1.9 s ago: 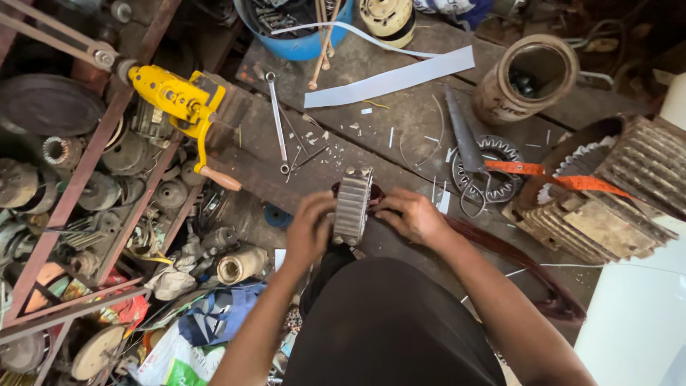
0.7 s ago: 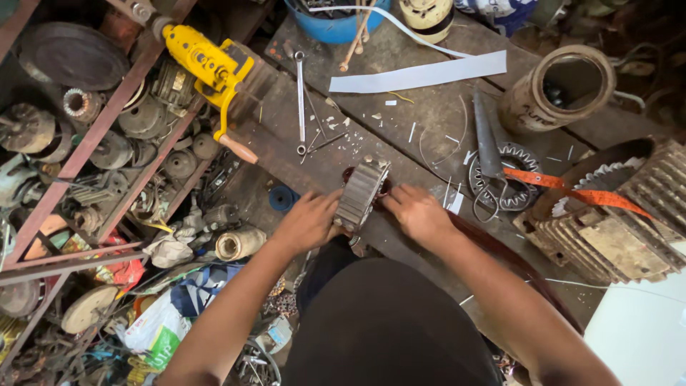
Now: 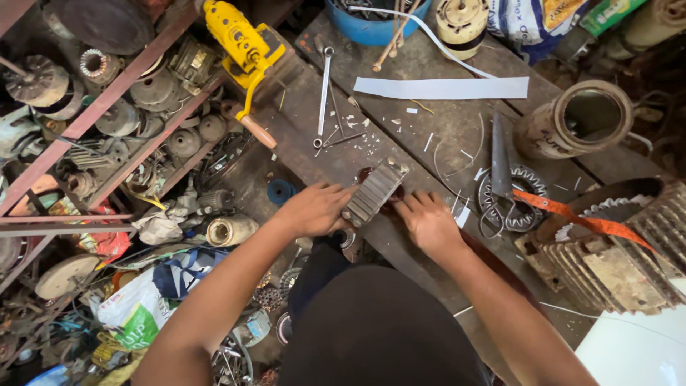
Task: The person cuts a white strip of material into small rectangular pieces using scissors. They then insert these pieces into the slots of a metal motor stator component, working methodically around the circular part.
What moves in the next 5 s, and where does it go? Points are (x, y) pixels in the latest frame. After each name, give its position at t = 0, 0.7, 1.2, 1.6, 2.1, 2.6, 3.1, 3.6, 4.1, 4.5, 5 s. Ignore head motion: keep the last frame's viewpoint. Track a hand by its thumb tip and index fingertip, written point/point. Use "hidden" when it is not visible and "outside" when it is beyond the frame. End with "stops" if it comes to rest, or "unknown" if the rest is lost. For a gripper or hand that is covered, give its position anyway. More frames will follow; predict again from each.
small ribbed metal motor stator: (374, 193) (375, 189) (455, 226) (396, 189) (382, 195) (393, 196) (389, 191) (390, 196) (388, 194) (390, 192) (391, 187)
left hand: (352, 229)/(354, 188) (349, 228)/(352, 189) (383, 246)/(412, 219) (367, 202)/(386, 181) (356, 190)/(369, 186) (379, 189)/(383, 181) (370, 192)/(382, 180) (375, 192)/(384, 184) (374, 190)/(383, 183) (377, 190)/(387, 182) (375, 181)/(382, 173)
right hand: (407, 219)/(397, 201) (399, 218)/(394, 199) (452, 243)/(465, 237) (408, 202)/(407, 202) (398, 213)/(394, 201) (401, 211)/(401, 196) (411, 215)/(403, 195) (397, 209)/(401, 199) (399, 207)/(401, 196) (400, 220)/(405, 205) (396, 230)/(395, 205)

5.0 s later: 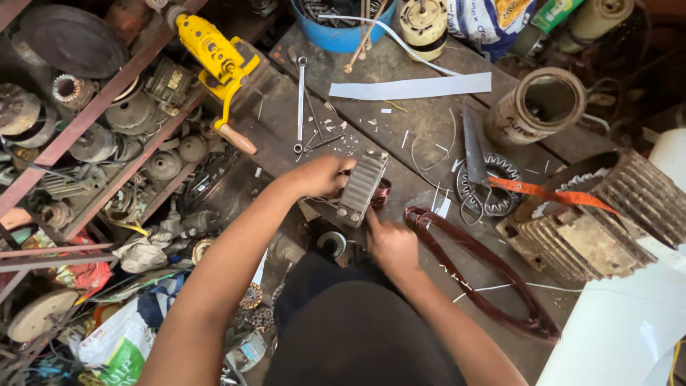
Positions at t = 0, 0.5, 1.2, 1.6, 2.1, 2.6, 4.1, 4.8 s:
small ribbed metal motor stator: (362, 187) (364, 184) (363, 192) (352, 198) (353, 197) (355, 196) (351, 195) (357, 201)
left hand: (347, 182)/(353, 174) (349, 187)/(358, 179) (355, 190)/(359, 174) (328, 229)/(335, 197) (338, 230)/(337, 194) (347, 233)/(350, 199) (328, 226)/(332, 202) (339, 197)/(346, 191)
right hand: (370, 228)/(367, 203) (375, 229)/(370, 201) (375, 218)/(376, 203) (369, 216)/(368, 207) (374, 213)/(380, 206) stops

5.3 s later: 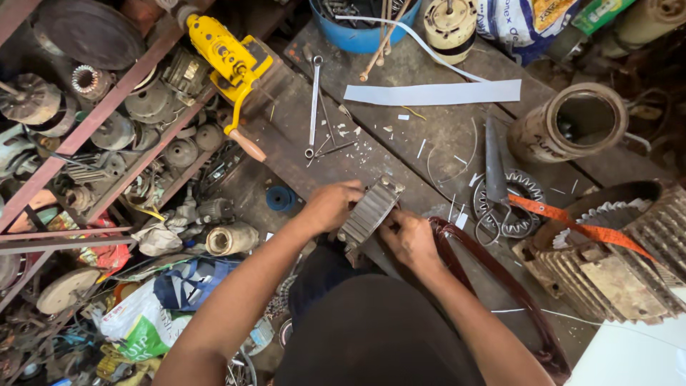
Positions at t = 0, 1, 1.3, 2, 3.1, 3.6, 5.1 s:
left hand: (355, 210)/(368, 205) (337, 222)/(359, 201) (341, 243)/(351, 220) (330, 215)/(346, 201) (338, 232)/(352, 215) (333, 220)/(352, 200) (337, 235)/(353, 204)
right hand: (383, 227)/(387, 219) (379, 229)/(382, 215) (377, 226)/(381, 218) (372, 225)/(378, 222) (370, 225)/(373, 217) (371, 225)/(378, 220) (373, 224)/(375, 207)

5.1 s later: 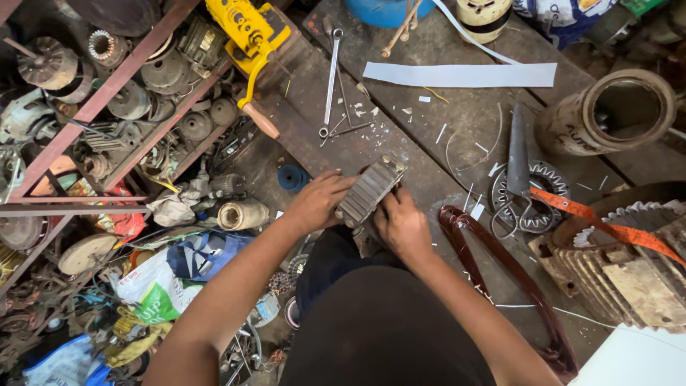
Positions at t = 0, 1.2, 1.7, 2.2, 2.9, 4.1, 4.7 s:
small ribbed metal motor stator: (369, 192) (366, 194) (367, 193) (368, 195) (371, 193) (369, 192) (382, 168)
left hand: (342, 220)/(359, 190) (338, 221)/(352, 202) (340, 211)/(357, 194) (344, 197)/(361, 183) (344, 217)/(359, 197) (337, 218)/(358, 194) (350, 195)/(364, 175)
right hand: (379, 211)/(382, 194) (387, 215)/(390, 204) (379, 213)/(383, 197) (381, 215)/(384, 206) (379, 219)/(385, 206) (377, 217)/(380, 212) (391, 194)/(398, 189)

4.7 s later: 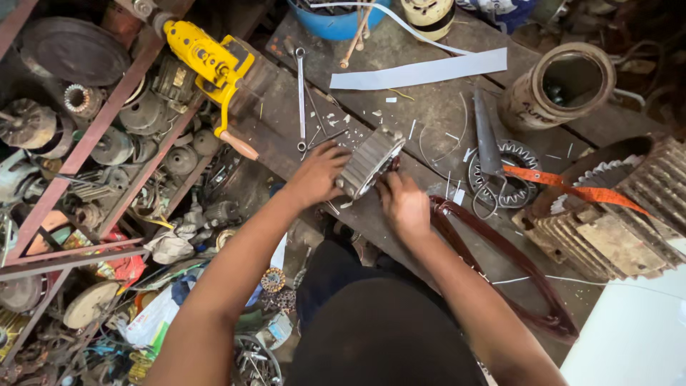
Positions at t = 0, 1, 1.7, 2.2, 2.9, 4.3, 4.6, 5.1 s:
large metal scissors: (489, 153) (489, 153) (489, 153) (489, 153) (489, 153) (485, 143) (490, 170) (407, 220)
wide white insulation strip: (419, 73) (419, 73) (419, 73) (419, 73) (419, 73) (424, 61) (413, 53) (404, 51)
left hand: (343, 193)/(352, 171) (342, 186)/(349, 163) (338, 179)/(346, 164) (335, 179)/(348, 160) (335, 182)/(355, 159) (350, 88)/(349, 67) (347, 85)/(340, 65) (354, 118)/(368, 108)
right hand: (382, 185)/(387, 179) (384, 182)/(383, 175) (377, 182)/(382, 178) (377, 184)/(386, 183) (376, 190)/(376, 180) (484, 190)/(504, 155) (480, 206)/(513, 174) (453, 265)/(407, 233)

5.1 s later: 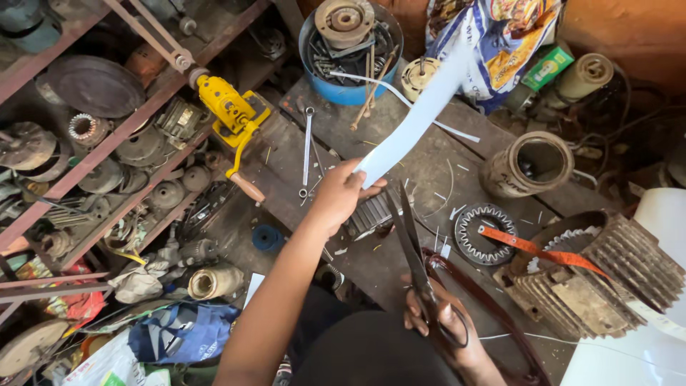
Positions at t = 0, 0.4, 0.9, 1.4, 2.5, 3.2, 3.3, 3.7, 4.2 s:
small ribbed metal motor stator: (371, 214) (371, 214) (371, 214) (371, 214) (371, 214) (371, 214) (371, 214) (383, 210) (386, 206)
large metal scissors: (416, 263) (405, 250) (399, 248) (441, 247) (474, 219) stops
wide white insulation strip: (416, 123) (423, 175) (425, 179) (420, 186) (407, 170) stops
left hand: (364, 171)/(376, 164) (366, 181)/(365, 173) (376, 190)/(374, 184) (367, 198)/(368, 178) (393, 271)/(394, 253) (389, 277)/(384, 270) (375, 229)/(372, 224) (391, 185)/(379, 184) (395, 185)/(386, 187)
right hand: (451, 308)/(405, 278) (414, 295)/(393, 257) (398, 293)/(389, 258) (420, 280)/(437, 245) (405, 276)/(408, 255) (402, 276)/(402, 268) (401, 259)/(402, 253) (382, 232)/(385, 228) (378, 230)/(381, 224)

